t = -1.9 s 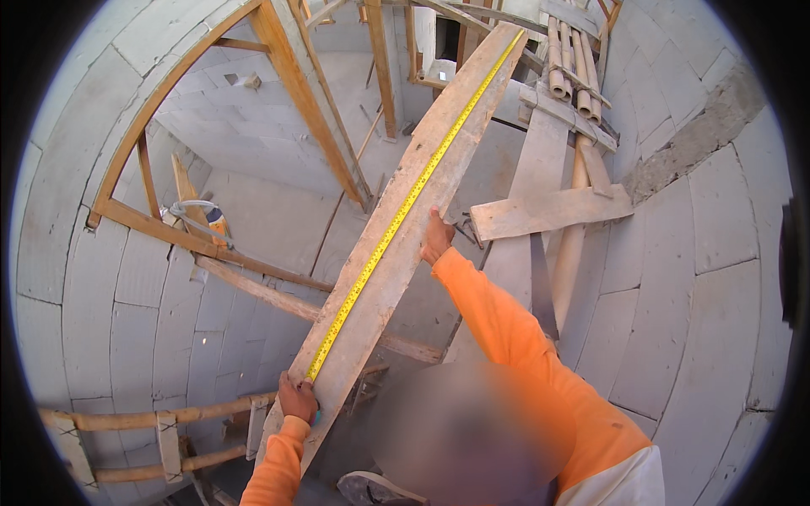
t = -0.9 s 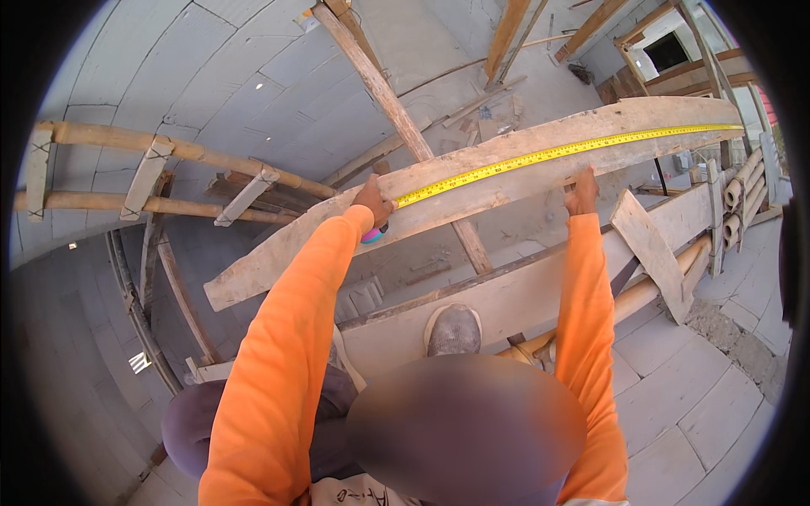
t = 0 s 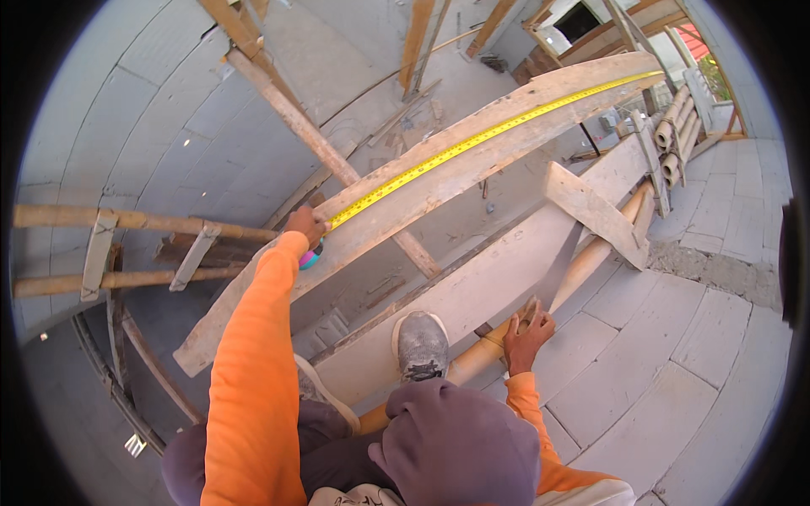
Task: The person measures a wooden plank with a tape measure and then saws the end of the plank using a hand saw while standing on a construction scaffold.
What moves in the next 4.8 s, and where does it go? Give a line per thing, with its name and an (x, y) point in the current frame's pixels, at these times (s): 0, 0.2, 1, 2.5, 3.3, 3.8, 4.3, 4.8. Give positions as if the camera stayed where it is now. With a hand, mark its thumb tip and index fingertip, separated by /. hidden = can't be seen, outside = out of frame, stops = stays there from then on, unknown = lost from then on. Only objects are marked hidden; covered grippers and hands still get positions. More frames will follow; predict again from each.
pink and teal tape measure: (310, 254) (303, 249) (301, 252) (290, 246) (300, 244) (302, 244) (315, 238) (310, 238)
hand saw with wooden handle: (552, 278) (554, 277) (555, 276) (554, 277) (549, 284) (508, 288) (427, 280) (387, 285)
left hand: (329, 226)/(326, 227) (325, 223)/(322, 231) (326, 222)/(322, 231) (321, 218)/(319, 225) (324, 217)/(322, 225) (324, 217)/(322, 224) (330, 216)/(325, 207) (325, 220)/(329, 200)
right hand: (517, 319)/(544, 300) (516, 322)/(542, 301) (514, 324)/(542, 303) (513, 327)/(543, 306) (519, 328)/(542, 312) (483, 362)/(500, 344) (428, 414)/(433, 398) (430, 342)/(432, 321)

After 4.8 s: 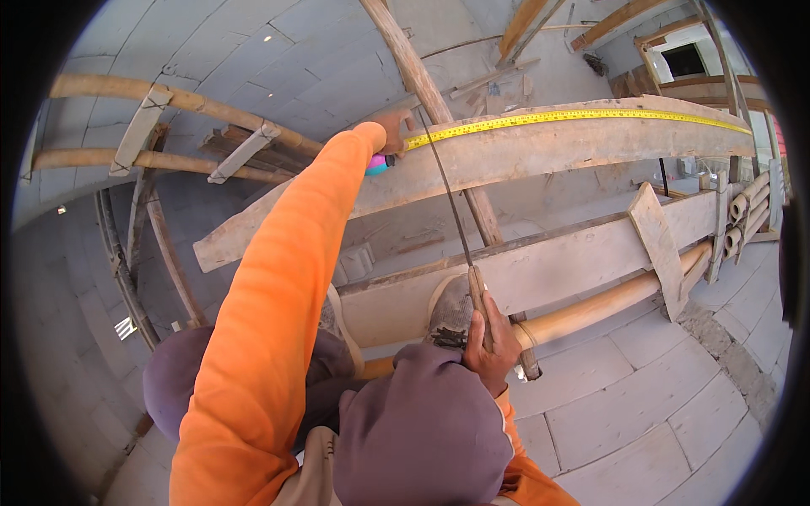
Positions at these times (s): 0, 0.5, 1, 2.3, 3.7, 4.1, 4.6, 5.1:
hand saw with wooden handle: (462, 238) (454, 239) (456, 238) (449, 243) (444, 233) stops
right hand: (481, 313)/(491, 292) (463, 311)/(475, 289) (462, 312)/(473, 292) (459, 312)/(470, 291) (456, 298)/(464, 275) (457, 291)/(465, 270) stops

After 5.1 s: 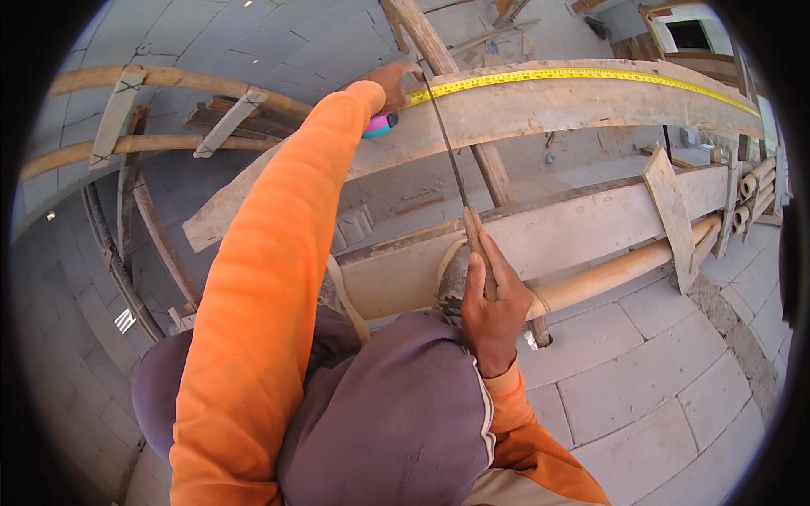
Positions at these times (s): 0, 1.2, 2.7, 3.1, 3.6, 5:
pink and teal tape measure: (380, 124) (380, 126) (369, 151) (385, 154) (400, 158) (401, 158)
hand saw with wooden handle: (461, 186) (461, 173) (535, 189) (499, 221) (492, 246) (486, 246)
left hand: (405, 100)/(421, 82) (403, 103)/(423, 83) (408, 130)/(409, 123) (417, 132)/(417, 124) (410, 138)/(433, 119) (408, 142)/(434, 120)
right hand: (479, 258)/(487, 233) (473, 239)/(482, 213) (544, 300)/(559, 277) (523, 327)/(535, 302) (524, 355)/(536, 332) (515, 351)/(525, 327)

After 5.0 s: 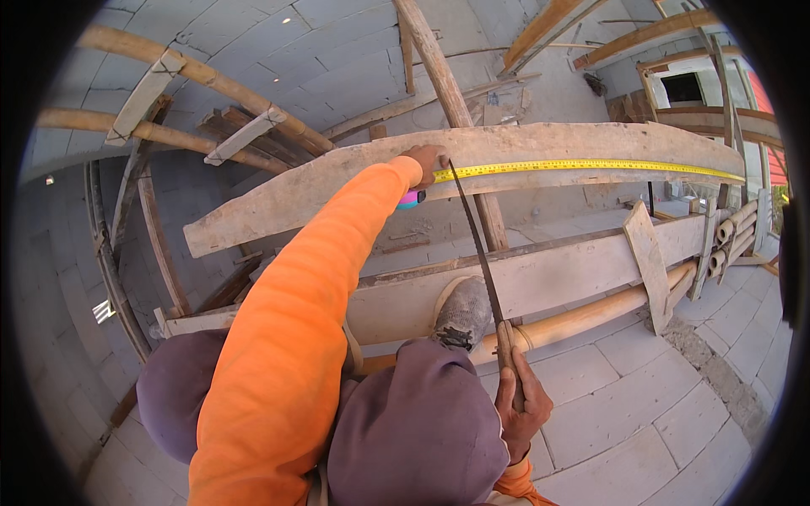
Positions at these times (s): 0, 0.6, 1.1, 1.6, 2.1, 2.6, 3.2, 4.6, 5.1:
pink and teal tape measure: (410, 199) (408, 198) (409, 197) (409, 198) (410, 198) (409, 196) (410, 198) (410, 197) (392, 194)
hand saw with wooden handle: (489, 281) (486, 281) (486, 283) (484, 283) (485, 284) (488, 290) (491, 288) (488, 286) (560, 285)
right hand: (510, 371)/(519, 351) (508, 369)/(517, 349) (508, 370)/(517, 348) (505, 366)/(513, 345) (508, 370)/(515, 351) (507, 369)/(516, 350) (512, 372)/(520, 353) (509, 367)/(515, 347) (540, 376)/(555, 359)

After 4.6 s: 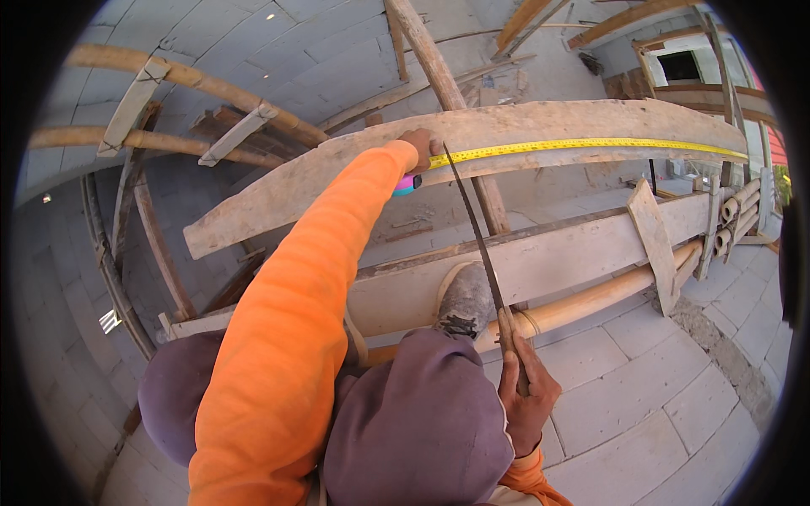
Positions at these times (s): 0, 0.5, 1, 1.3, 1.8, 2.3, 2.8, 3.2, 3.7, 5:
pink and teal tape measure: (406, 183) (388, 181) (393, 172) (425, 174) (443, 183) (408, 199) (486, 214) (439, 290) (394, 274) (412, 273)
hand saw with wooden handle: (490, 271) (564, 267) (563, 280) (561, 271) (575, 282) (576, 264) stops
left hand: (420, 165)/(434, 154) (415, 160)/(423, 151) (429, 167)/(432, 168) (466, 169)/(464, 172) (485, 174)/(483, 178) (460, 190)/(460, 189) (514, 219)/(504, 211) (491, 295)/(463, 278) (431, 266)/(426, 271) (426, 236)/(436, 253)
right hand: (514, 355)/(520, 334) (547, 364)/(562, 346) (520, 336)/(532, 327) (522, 327)/(542, 316) (547, 292)/(570, 285) (622, 148)/(611, 136) (660, 175)/(651, 159) (621, 226)/(615, 207) (543, 204)/(530, 195) (431, 223)/(424, 229)

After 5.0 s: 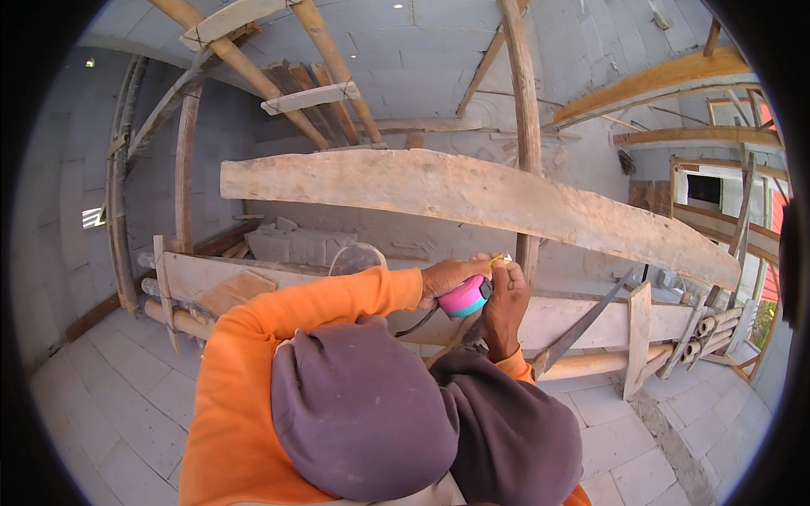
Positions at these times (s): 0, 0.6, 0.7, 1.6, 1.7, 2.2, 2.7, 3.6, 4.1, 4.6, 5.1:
long wooden plank: (494, 196) (494, 196) (494, 196) (494, 196) (504, 203) (533, 207) (530, 208) (526, 179) (494, 188) (508, 186) (511, 183)
pink and teal tape measure: (464, 295) (187, 309) (193, 329) hidden hidden hidden hidden hidden hidden hidden hidden
hand saw with wooden handle: (572, 334) (572, 334) (572, 334) (569, 332) (567, 336) (564, 338) (566, 336) (610, 312) (566, 240) (529, 227) (524, 237)
left hand: (491, 269)/(488, 285) (169, 287)/(182, 287) (174, 312)/(188, 312) (322, 203)/(311, 193) (402, 186)/(401, 166) (502, 193)/(477, 170) (503, 192)/(480, 172) (501, 162)/(478, 143) (476, 188)/(483, 151) (483, 183)/(496, 150) (484, 182)/(507, 150)
right hand: (498, 260)/(487, 262) (559, 289)/(553, 283) (571, 290)/(565, 283) (517, 379)/(530, 377) (516, 373)/(531, 372) (519, 368)/(542, 370) (516, 369)/(532, 369) (568, 367)/(582, 363) (549, 312)/(566, 299) (511, 293)/(530, 278) (511, 300)/(526, 285)

